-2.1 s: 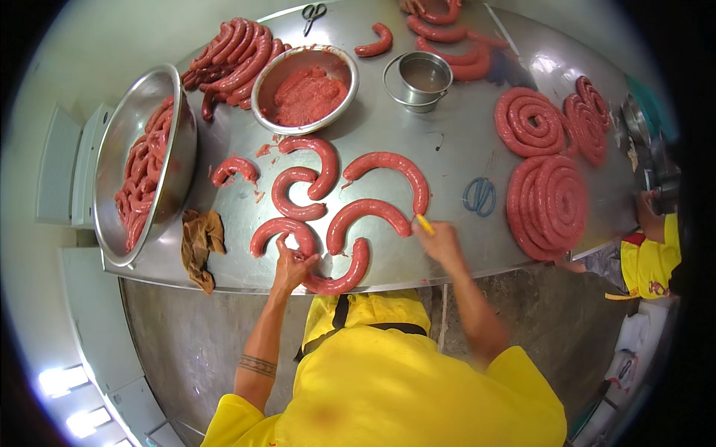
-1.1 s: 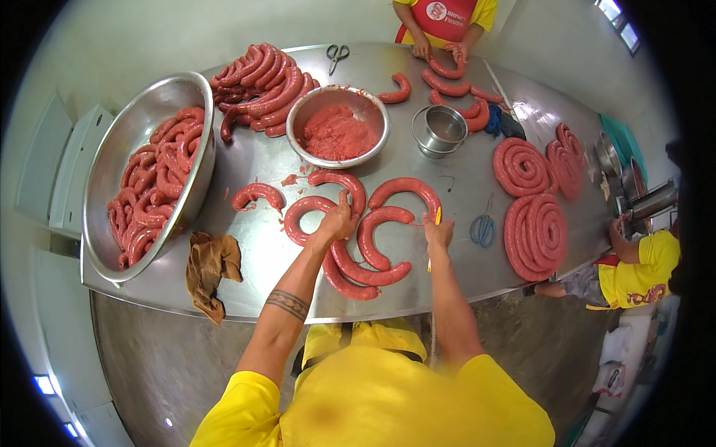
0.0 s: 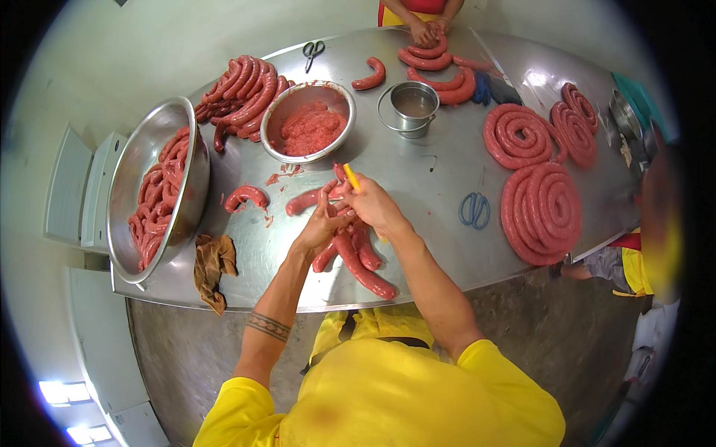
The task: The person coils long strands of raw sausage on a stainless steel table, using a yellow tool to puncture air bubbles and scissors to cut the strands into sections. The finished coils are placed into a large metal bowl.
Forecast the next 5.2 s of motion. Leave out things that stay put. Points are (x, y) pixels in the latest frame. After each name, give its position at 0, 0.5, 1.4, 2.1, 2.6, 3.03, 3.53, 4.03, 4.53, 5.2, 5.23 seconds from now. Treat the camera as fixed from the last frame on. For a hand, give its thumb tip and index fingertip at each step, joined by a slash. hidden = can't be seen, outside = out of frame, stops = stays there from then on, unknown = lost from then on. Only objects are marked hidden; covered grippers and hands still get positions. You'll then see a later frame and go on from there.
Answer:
yellow needle tool: (359, 189) (436, 196) (422, 225) (420, 229) (411, 249) (480, 222) (476, 207) (478, 193) (482, 190) stops
bunch of sausage links: (347, 232) (314, 252) (111, 179) (130, 186) hidden hidden hidden hidden hidden hidden hidden
brown cloth: (214, 267) (214, 267) (214, 267) (214, 267) (230, 260) (415, 230) (237, 265) (210, 259) stops
blue-handled scissors: (474, 208) (474, 208) (474, 208) (474, 208) (474, 208) (476, 206) (477, 185) (474, 164) stops
left hand: (351, 214)/(336, 180) (317, 230)/(313, 214) (87, 151)/(96, 158) (138, 228)/(140, 225) (239, 266)/(227, 255) (456, 249)/(456, 222) (259, 275)/(252, 261) (278, 201)/(278, 194) (389, 109)/(386, 110) (548, 187)/(557, 170) (549, 186)/(555, 167)
right hand: (339, 196)/(338, 189) (418, 176)/(419, 179) (419, 226)/(428, 229) (420, 231)/(428, 230) (407, 252)/(414, 250) (472, 222)/(482, 211) (473, 208)/(481, 198) (466, 193)/(472, 178) (478, 210)/(481, 201) (567, 222)/(570, 223) (568, 223)/(571, 223)

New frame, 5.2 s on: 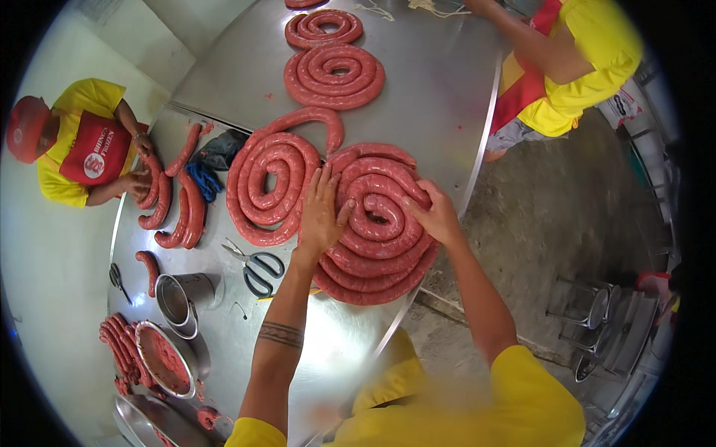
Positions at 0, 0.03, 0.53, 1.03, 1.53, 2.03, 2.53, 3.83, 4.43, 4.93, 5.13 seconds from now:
coiled sausage strand: (377, 215) (376, 211) (373, 226) (269, 365) (268, 371) (258, 359) (262, 358) (257, 371) (260, 360) stops
left hand: (346, 199)/(333, 172) (344, 197)/(330, 169) (338, 208)/(356, 203) (252, 380)/(247, 354) (258, 392)/(251, 390) (282, 392)/(271, 391) (280, 402)/(282, 395) (270, 394)/(280, 396) (287, 422)/(293, 426) (186, 394)/(174, 392) (276, 401)/(284, 397)
right hand: (409, 195)/(416, 183) (410, 197)/(416, 185) (406, 224)/(408, 192) (292, 368)/(277, 350) (312, 391)/(287, 380) (194, 309)/(191, 303) (186, 317)/(183, 309) (286, 393)/(296, 384) (264, 388)/(267, 384) (282, 397)/(286, 397) (294, 394)/(299, 399)

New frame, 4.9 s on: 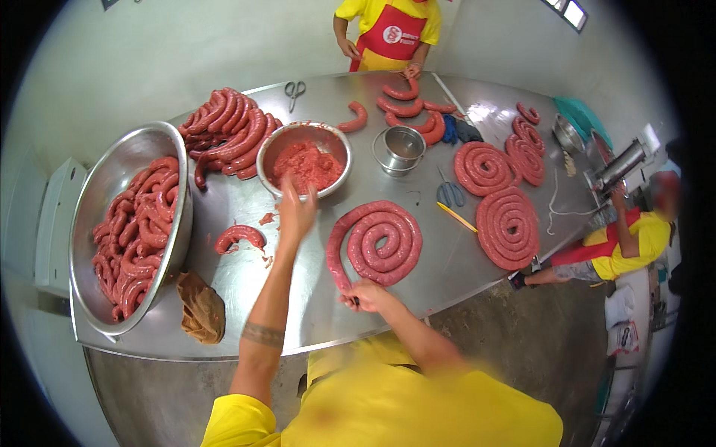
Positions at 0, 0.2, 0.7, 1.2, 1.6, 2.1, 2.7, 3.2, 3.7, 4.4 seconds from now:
yellow needle tool: (456, 217) (456, 217) (456, 217) (456, 217) (456, 217) (390, 307) (330, 216) (374, 295) (331, 263) (420, 315)
left hand: (310, 190)/(289, 179) (333, 289)/(336, 295) (354, 287)/(368, 292) (331, 293)/(340, 292) (301, 298)/(301, 304) (337, 299)/(343, 305) (333, 299)/(343, 308) (320, 282)/(330, 290) (325, 300)/(340, 303) (308, 289)/(309, 287)
right hand: (342, 290)/(342, 294) (355, 297)/(349, 307) (360, 302)/(361, 307) (346, 311)/(346, 315) (431, 229)/(432, 221) (396, 308)/(388, 307) (330, 209)/(326, 212) (378, 299)/(376, 300) (320, 258)/(316, 263) (411, 312)/(402, 305)

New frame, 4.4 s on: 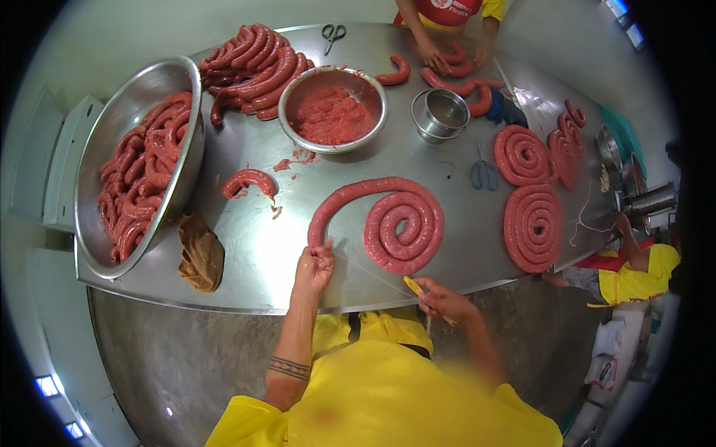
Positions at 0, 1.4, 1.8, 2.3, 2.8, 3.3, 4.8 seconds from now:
yellow needle tool: (428, 301) (320, 241) (411, 286) (294, 253) (520, 186) (320, 265) (295, 290)
coiled sausage strand: (398, 226) (394, 235) (393, 233) (393, 240) (395, 239) (392, 241) (390, 244)
left hand: (315, 247)/(317, 245) (294, 271)/(302, 275) (305, 274)/(308, 276) (289, 271)/(297, 276) (308, 268)/(306, 276) (285, 288)/(284, 284) (292, 285)/(299, 283)
right hand: (419, 294)/(411, 284) (320, 243)/(311, 229) (408, 281)/(405, 275) (294, 272)/(288, 265) (534, 168)/(525, 172) (316, 272)/(307, 260) (302, 302)/(296, 295)

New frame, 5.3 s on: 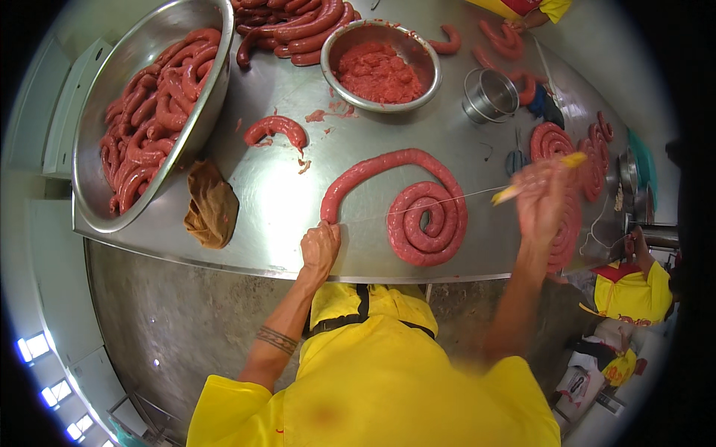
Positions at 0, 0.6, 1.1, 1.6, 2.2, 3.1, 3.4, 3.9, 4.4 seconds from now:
yellow needle tool: (539, 179) (311, 211) (483, 168) (552, 218) (522, 186) hidden hidden (467, 228) (507, 217)
blue-handled scissors: (517, 160) (517, 160) (517, 160) (517, 160) (517, 160) (403, 261) (365, 274) (453, 223) (510, 179)
coiled sausage strand: (421, 213) (425, 217) (425, 218) (408, 221) (407, 218) (414, 215) (415, 218) (421, 218) (421, 216)
left hand: (328, 224)/(323, 233) (297, 231)/(297, 224) (317, 232)/(316, 241) (300, 229)/(297, 236) (295, 248)/(298, 250) (326, 243)/(322, 242) (315, 258)/(317, 260) (323, 236)/(325, 234) (368, 190)/(362, 167)
right hand: (553, 169)/(544, 171) (301, 222)/(293, 213) (476, 149)/(463, 154) (559, 200)/(554, 204) (507, 177)/(508, 178) (410, 254)/(405, 278) (366, 269)/(369, 289) (450, 238)/(445, 240) (499, 219)/(501, 223)

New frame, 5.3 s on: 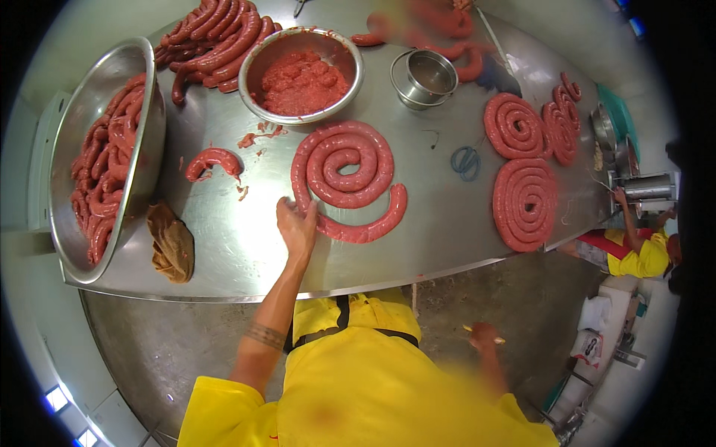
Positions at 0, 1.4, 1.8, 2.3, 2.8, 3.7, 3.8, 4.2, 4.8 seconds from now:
yellow needle tool: (483, 334) (389, 258) (390, 254) (379, 247) (542, 249) (390, 275) (360, 288) (287, 253) (328, 81)
coiled sausage strand: (346, 171) (382, 162) (382, 162) (382, 162) (382, 162) (393, 156) (394, 158) (385, 165) (377, 173)
left hand: (314, 204)/(292, 202) (364, 233)/(378, 187) (376, 231)/(385, 195) (355, 210)/(365, 198) (318, 213)/(310, 210) (342, 219)/(343, 233) (327, 207)/(327, 222) (289, 197)/(306, 215) (301, 212)/(316, 225)
right hand: (460, 333)/(461, 328) (400, 244)/(365, 213) (391, 253)/(372, 210) (355, 257)/(355, 212) (545, 238)/(539, 233) (388, 281)/(386, 281) (361, 294)/(358, 296) (278, 255)/(268, 261) (330, 52)/(315, 56)

